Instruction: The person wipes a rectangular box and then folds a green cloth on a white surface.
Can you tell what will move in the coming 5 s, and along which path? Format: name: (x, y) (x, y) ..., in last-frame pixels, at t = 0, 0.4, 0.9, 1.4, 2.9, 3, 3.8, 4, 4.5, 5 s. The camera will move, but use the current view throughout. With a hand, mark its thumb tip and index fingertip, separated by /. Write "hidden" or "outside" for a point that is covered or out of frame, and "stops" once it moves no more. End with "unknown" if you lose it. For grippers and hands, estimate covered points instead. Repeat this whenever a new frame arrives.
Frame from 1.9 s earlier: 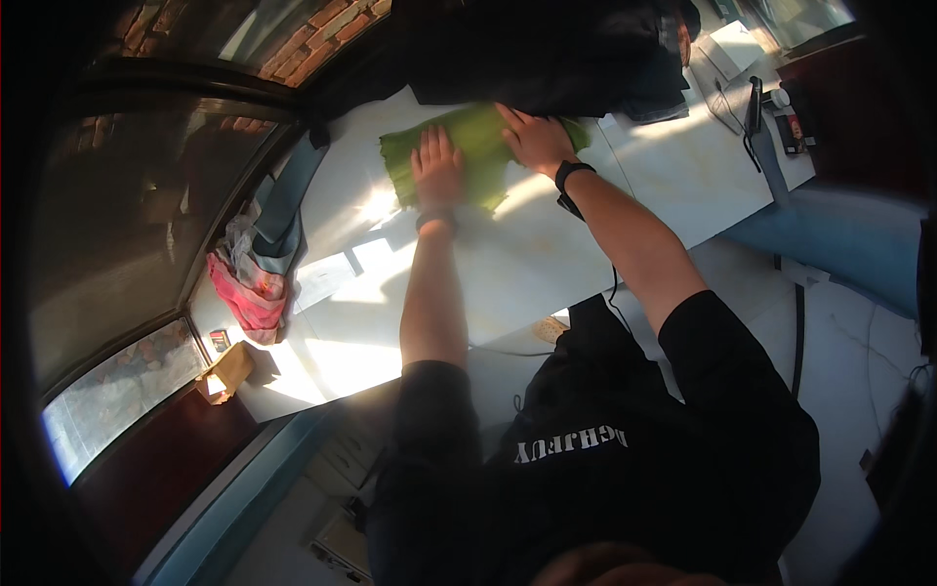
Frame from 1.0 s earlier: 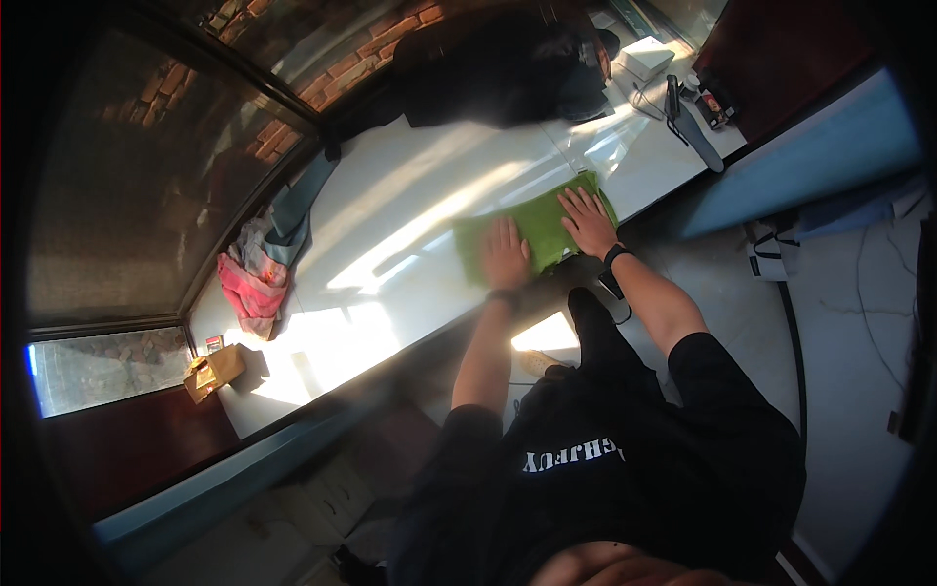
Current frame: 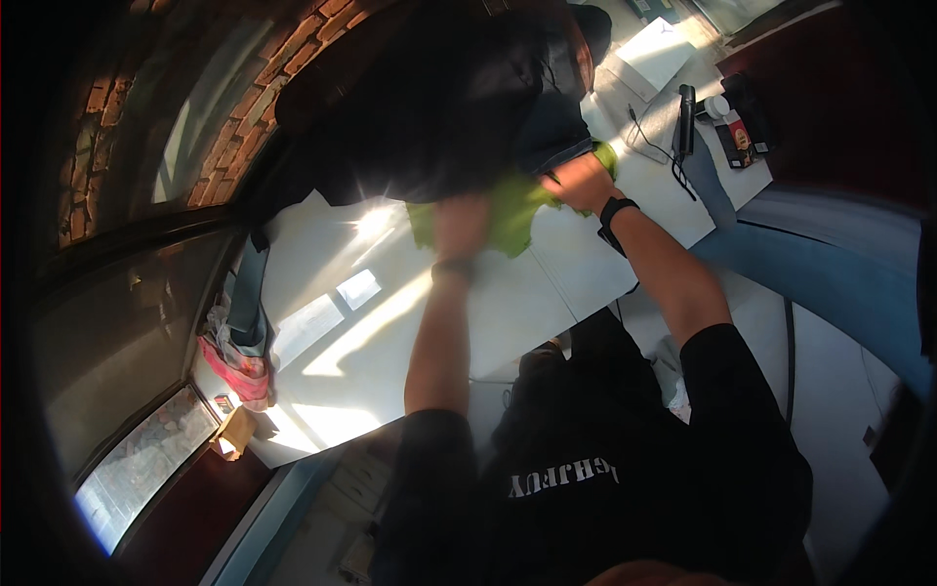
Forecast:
green cloth: (514, 205) (509, 208) (513, 204) (554, 245) (565, 187) (565, 185) (582, 236) (569, 245) (527, 250) (472, 205)
left hand: (483, 204)/(478, 198) (475, 209)/(468, 203) (485, 212)/(469, 187) (535, 265)/(516, 236) (542, 183)/(520, 164) (540, 181)/(518, 165) (578, 260)/(553, 239) (566, 271)/(540, 252) (516, 264)/(485, 248) (460, 211)/(426, 198)
right hand: (543, 178)/(554, 173) (543, 183)/(548, 178) (539, 178)/(539, 165) (583, 239)/(579, 209) (590, 156)/(583, 146) (589, 155)/(582, 146) (605, 215)/(595, 187) (594, 225)/(583, 197) (543, 224)/(529, 195) (495, 186)/(482, 159)

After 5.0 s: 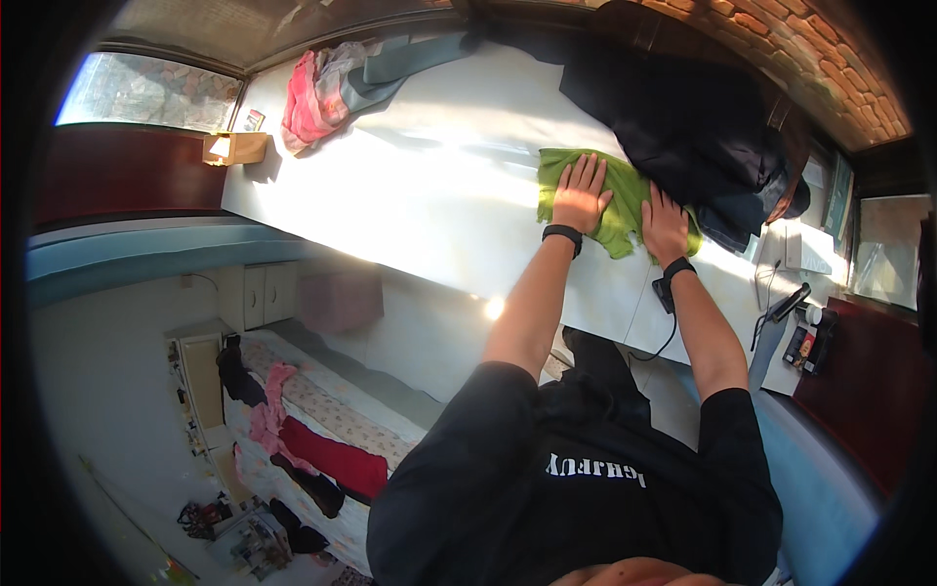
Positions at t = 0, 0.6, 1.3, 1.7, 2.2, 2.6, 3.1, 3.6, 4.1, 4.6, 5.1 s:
green cloth: (619, 201) (593, 236) (547, 262) (535, 224) (525, 138) (520, 107) (501, 165) (474, 233) (456, 218) (477, 149) (477, 121)
left hand: (610, 195)/(601, 162) (577, 240)/(568, 207) (527, 270)/(521, 237) (516, 223)/(506, 191) (507, 133)/(500, 102) (505, 99)/(497, 72) (482, 165)/(476, 133) (452, 246)/(446, 213) (449, 219)/(444, 186) (466, 144)/(461, 113) (469, 109)/(463, 81)
right hand: (645, 208)/(655, 185) (622, 231)/(633, 205) (571, 262)/(586, 236) (562, 214)/(573, 188) (551, 133)/(555, 107) (545, 96)/(551, 74) (527, 159)/(537, 133) (490, 237)/(502, 212) (486, 210)/(498, 184) (489, 140)/(496, 114) (490, 101)/(497, 78)

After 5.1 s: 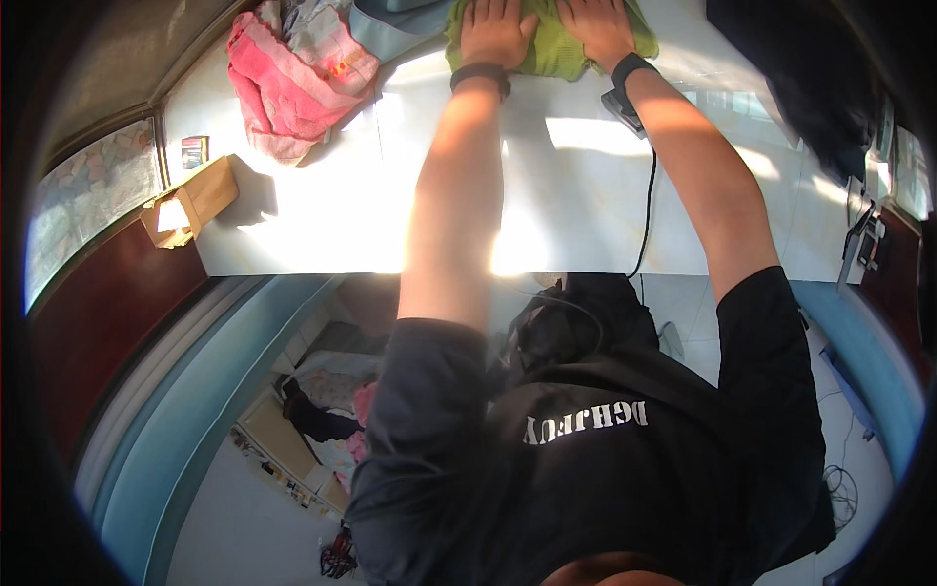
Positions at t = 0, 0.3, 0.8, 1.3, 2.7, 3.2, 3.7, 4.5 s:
green cloth: (552, 37) (544, 47) (512, 170) (503, 179) (454, 117) (394, 190) (328, 194) (278, 137)
open cardboard box: (190, 202) (190, 202) (190, 202) (190, 202) (190, 202) (190, 202) (190, 202) (173, 176)
left hand: (532, 21)/outside (525, 46)/(500, 10) (485, 178)/(457, 148) (481, 184)/(462, 155) (449, 126)/(426, 94) (390, 204)/(364, 181) (318, 196)/(295, 179) (267, 144)/(254, 125)
right hand: (568, 9)/outside (556, 28)/outside (532, 156)/(538, 122) (523, 174)/(526, 136) (471, 100)/(462, 68) (409, 184)/(403, 151) (335, 187)/(323, 160) (282, 105)/(273, 86)

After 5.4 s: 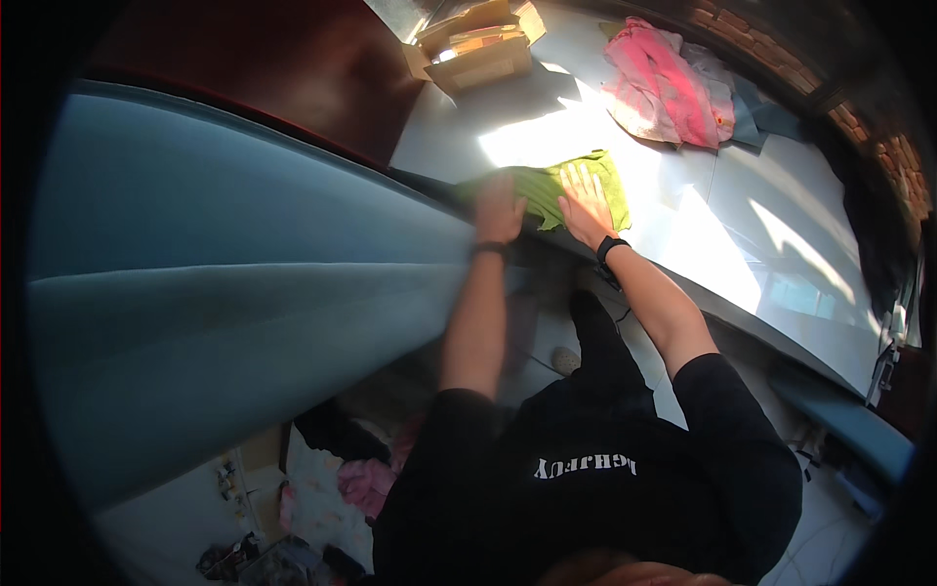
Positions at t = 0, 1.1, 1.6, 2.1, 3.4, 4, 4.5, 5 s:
green cloth: (543, 195) (494, 139) (576, 193) (666, 240) (684, 206) (697, 258) (709, 246) (729, 214)
left hand: (526, 201)/(508, 175) (477, 139)/(462, 122) (546, 203)/(540, 174) (640, 238)/(641, 208) (663, 205)/(661, 176) (671, 256)/(677, 227) (694, 238)/(698, 209) (713, 204)/(718, 178)
right hand: (563, 200)/(566, 174) (511, 143)/(517, 142) (579, 202)/(580, 184) (678, 251)/(687, 233) (706, 201)/(715, 180) (713, 272)/(725, 254) (728, 253)/(741, 235) (746, 220)/(756, 202)

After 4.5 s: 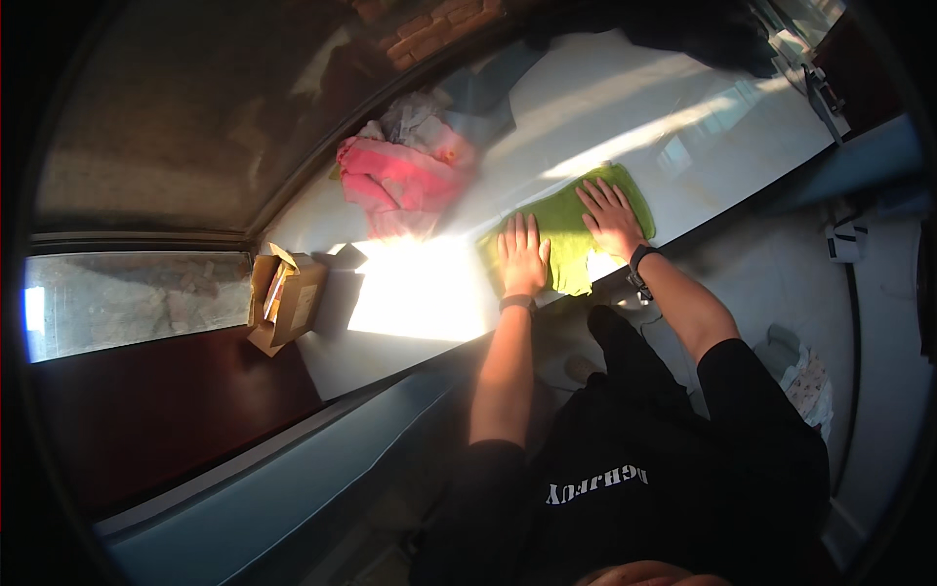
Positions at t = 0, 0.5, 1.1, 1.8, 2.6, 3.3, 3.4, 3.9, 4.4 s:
green cloth: (565, 231) (556, 187) (539, 160) (591, 230) (591, 213) (566, 145) (563, 144) (590, 174) (626, 212)
left hand: (548, 242)/(529, 216) (537, 196)/(519, 171) (524, 172)/(505, 153) (571, 243)/(553, 218) (571, 218)/(557, 193) (549, 151)/(530, 130) (546, 148)/(526, 128) (573, 194)/(554, 171) (608, 218)/(589, 199)
right hand: (586, 217)/(581, 190) (572, 173)/(565, 148) (551, 148)/(545, 124) (611, 219)/(609, 192) (614, 202)/(609, 173) (584, 134)/(574, 110) (580, 132)/(570, 108) (610, 159)/(602, 134) unknown

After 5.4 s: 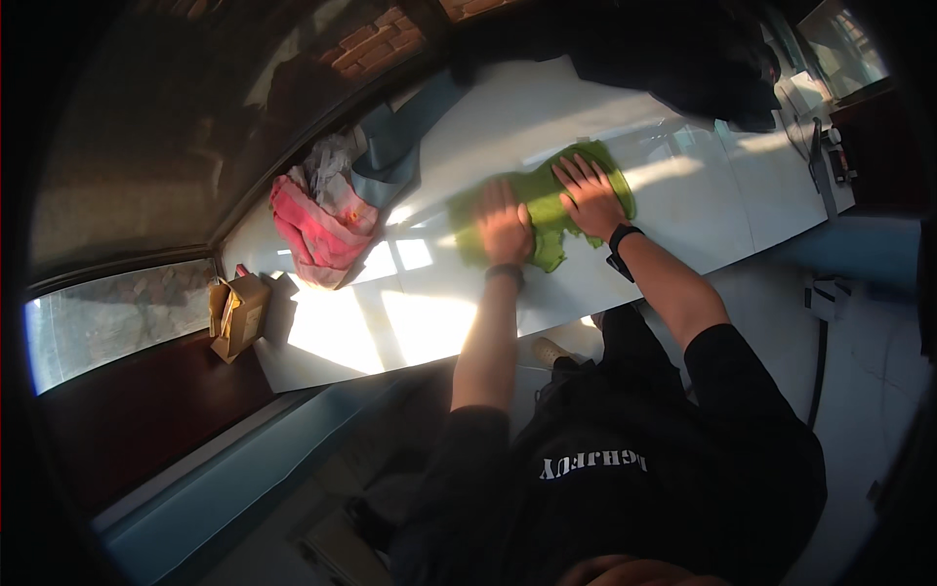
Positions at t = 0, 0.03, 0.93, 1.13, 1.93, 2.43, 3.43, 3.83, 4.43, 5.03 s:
green cloth: (543, 207) (542, 204) (557, 223) (582, 247) (608, 232) (604, 167) (627, 224) (636, 236) (643, 197) (630, 163)
left hand: (522, 207)/(505, 182) (521, 204)/(505, 180) (540, 229)/(520, 206) (562, 250)/(544, 225) (590, 224)/(576, 199) (586, 165)/(573, 136) (609, 226)/(595, 199) (617, 239)/(606, 210) (623, 194)/(612, 165) (609, 158)/(594, 131)
right hand: (563, 196)/(557, 165) (562, 192)/(555, 162) (582, 209)/(579, 179) unknown

